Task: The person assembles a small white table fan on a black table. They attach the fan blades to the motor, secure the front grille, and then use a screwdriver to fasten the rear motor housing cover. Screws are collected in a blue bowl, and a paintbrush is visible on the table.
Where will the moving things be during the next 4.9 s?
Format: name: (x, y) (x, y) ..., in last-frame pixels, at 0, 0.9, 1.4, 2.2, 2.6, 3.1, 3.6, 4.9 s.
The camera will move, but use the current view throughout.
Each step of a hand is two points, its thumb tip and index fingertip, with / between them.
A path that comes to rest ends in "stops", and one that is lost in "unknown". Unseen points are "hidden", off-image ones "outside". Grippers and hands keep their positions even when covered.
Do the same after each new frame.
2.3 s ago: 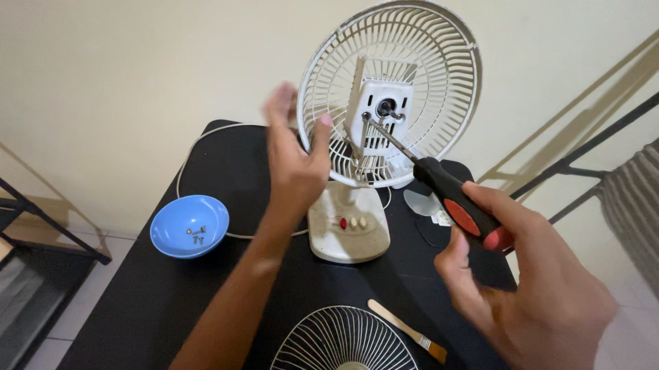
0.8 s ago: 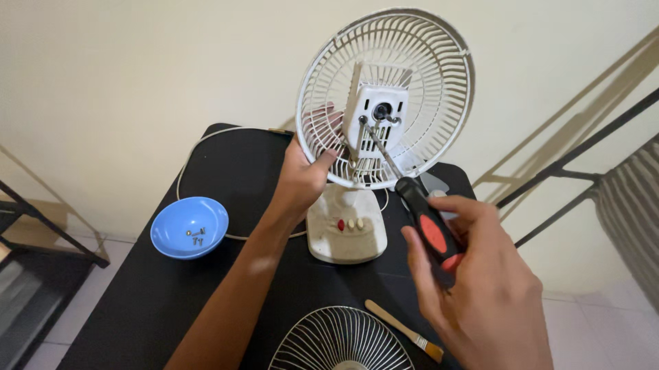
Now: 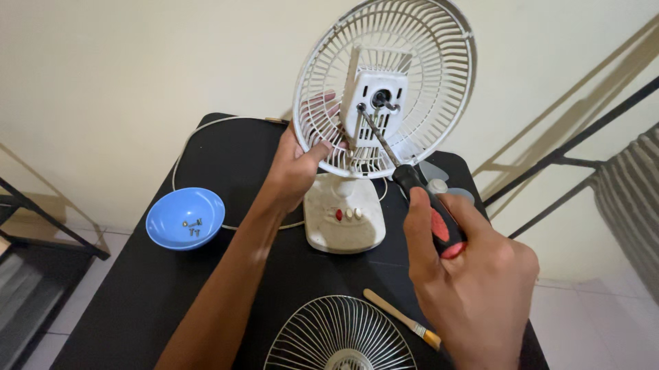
black and red screwdriver: (410, 183) (408, 272) (399, 268) stops
translucent three-blade fan propeller: (438, 186) (438, 186) (438, 186) (438, 186) (438, 186) (438, 186) (447, 174) (491, 164)
left hand: (328, 147)/(328, 99) outside/(366, 358) outside outside outside (384, 344)/(405, 280) (449, 203)/(455, 167) (484, 232)/(507, 149)
right hand: (417, 199)/(435, 206) (435, 294)/(429, 278) (425, 293)/(422, 273) (417, 315)/(406, 297) (405, 326)/(395, 308) (449, 258)/(442, 245) (455, 195)/(467, 161) (472, 186)/(511, 130)

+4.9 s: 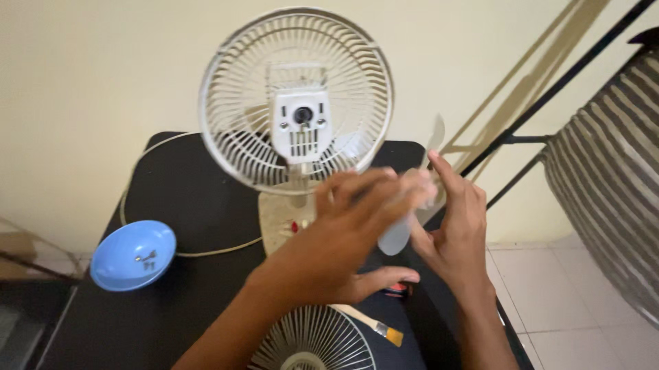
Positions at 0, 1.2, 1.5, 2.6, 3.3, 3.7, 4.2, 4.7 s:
translucent three-blade fan propeller: (420, 190) (408, 140) (378, 123) (355, 123) (349, 120) (335, 103) stops
left hand: (406, 278)/(416, 191) (297, 164)/(305, 155) (297, 170)/(302, 156) (267, 145)/(268, 92) (272, 132)/(279, 107) (205, 77)/(269, 66) (212, 56)/(294, 54) (214, 63)/(298, 57)
right hand: (406, 211)/(435, 155) (426, 158)/(409, 113) (379, 141)/(365, 128) (365, 141)/(357, 131) (350, 144)/(355, 114) (430, 76)/(385, 70) (360, 33)/(326, 2) (358, 20)/(331, 9)

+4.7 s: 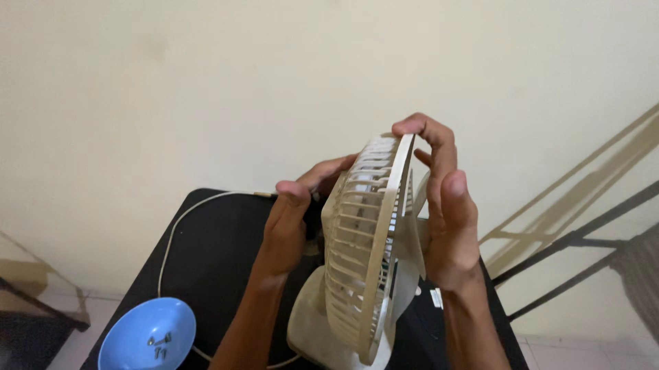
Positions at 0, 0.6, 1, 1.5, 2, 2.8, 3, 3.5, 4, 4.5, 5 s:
white table fan: (358, 257) (358, 249) (352, 263) (343, 298) (340, 304) (324, 258) (321, 257) (319, 258) (328, 245) (333, 238) (334, 245)
translucent three-blade fan propeller: (412, 236) (412, 236) (412, 236) (412, 236) (363, 269) (333, 239) (332, 239) (326, 239) (335, 230) (353, 221) (338, 232)
left hand: (287, 182)/(357, 162) (303, 180)/(358, 158) (309, 171)/(331, 159) (337, 308)/(304, 226) (256, 262)/(258, 206) (236, 224)/(221, 199) (231, 225)/(220, 199) (232, 224)/(220, 199) (294, 241)/(281, 209) (309, 234)/(284, 199) (303, 239)/(293, 212)
right hand: (450, 181)/(402, 135) (433, 172)/(403, 139) (454, 175)/(405, 123) (421, 190)/(401, 136) (432, 256)/(426, 224) (321, 355)/(339, 294) (315, 352)/(343, 306) (312, 335)/(337, 278) (301, 270)/(303, 261) (306, 262)/(309, 252) (308, 267)/(310, 259)

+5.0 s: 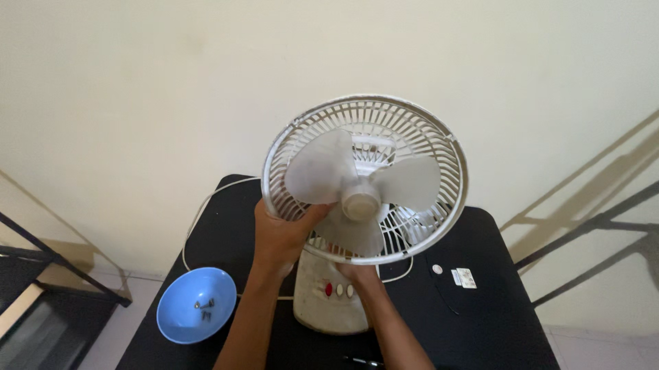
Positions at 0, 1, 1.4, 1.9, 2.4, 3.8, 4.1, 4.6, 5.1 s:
white table fan: (357, 214) (359, 211) (360, 209) (356, 208) (339, 191) (346, 191) (346, 191) (345, 193) (332, 198)
translucent three-blade fan propeller: (360, 201) (357, 192) (344, 190) (334, 184) (309, 159) (320, 166) (320, 166) (317, 169) (294, 182)
white rear motor housing cover: (420, 224) (420, 224) (420, 224) (420, 224) (420, 224) (417, 215) (420, 199) (414, 200) (396, 188)
left hand: (328, 205)/(318, 181) (321, 217)/(331, 209) (315, 204)/(330, 201) (307, 197)/(331, 189) (296, 205)/(317, 195) (284, 233)/(279, 186) (290, 184)/(281, 142) (315, 175)/(312, 153) (297, 181)/(297, 160)
right hand: (330, 240)/(332, 233) (328, 249)/(331, 236) (333, 254)/(334, 232) (335, 252)/(338, 235) (322, 248)/(346, 235) (405, 236)/(423, 221) (399, 226)/(446, 176) (388, 235)/(428, 169) (382, 232)/(412, 164)

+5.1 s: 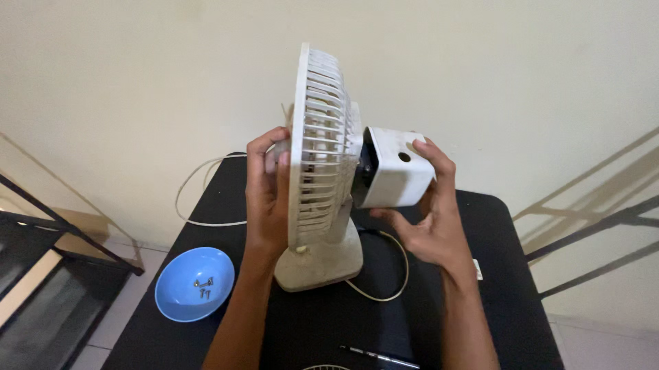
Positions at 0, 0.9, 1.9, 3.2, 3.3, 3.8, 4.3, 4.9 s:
translucent three-blade fan propeller: (282, 154) (286, 141) (284, 139) (283, 136) (284, 131) (284, 132) (285, 138) (286, 130)
white rear motor housing cover: (394, 169) (388, 165) (381, 160) stops
left hand: (286, 154)/(288, 132) (284, 151)/(293, 120) (279, 146)/(294, 120) (275, 147)/(296, 118) (276, 146)/(298, 119) (277, 148)/(294, 117) (279, 149)/(290, 113) (283, 145)/(297, 110)
right hand: (378, 216)/(415, 144) (373, 202)/(415, 133) (376, 174)/(401, 131) (361, 164)/(381, 143) (364, 167)/(384, 142) (363, 172)/(396, 138) (346, 189)/(410, 121) (390, 185)/(408, 118)

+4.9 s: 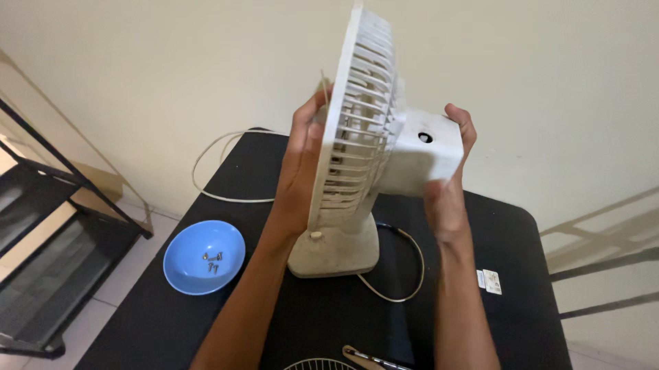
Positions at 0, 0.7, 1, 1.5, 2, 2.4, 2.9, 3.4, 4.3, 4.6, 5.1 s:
white table fan: (348, 154) (344, 155) (346, 154) (341, 153) (334, 153) (338, 155) (333, 163) (337, 162) (364, 147) (371, 149) (359, 149)
translucent three-blade fan propeller: (322, 108) (326, 121) (329, 120) (328, 119) (318, 117) (326, 123) (326, 123) (326, 123) hidden hidden hidden
white rear motor housing cover: (421, 153) (424, 168) (431, 168) (418, 156) (413, 154) (414, 155) (409, 158) (397, 159) stops
left hand: (318, 124)/(335, 89) (310, 130)/(325, 92) (331, 141)/(328, 92) (330, 138)/(329, 93) (318, 150)/(325, 103) (297, 138)/(324, 98) (238, 203)/(260, 171) (370, 237)/(346, 194) (376, 230)/(361, 186) (375, 230)/(371, 193) (336, 251)/(336, 213)
right hand: (429, 179)/(454, 108) (517, 140)/(457, 149) (439, 189)/(468, 134) (398, 174)/(450, 120) (384, 169)/(420, 139) (386, 170)/(424, 129) (440, 178)/(457, 102) (375, 219)/(377, 187) (371, 210)/(388, 196) (370, 208)/(391, 197) (338, 247)/(345, 242)

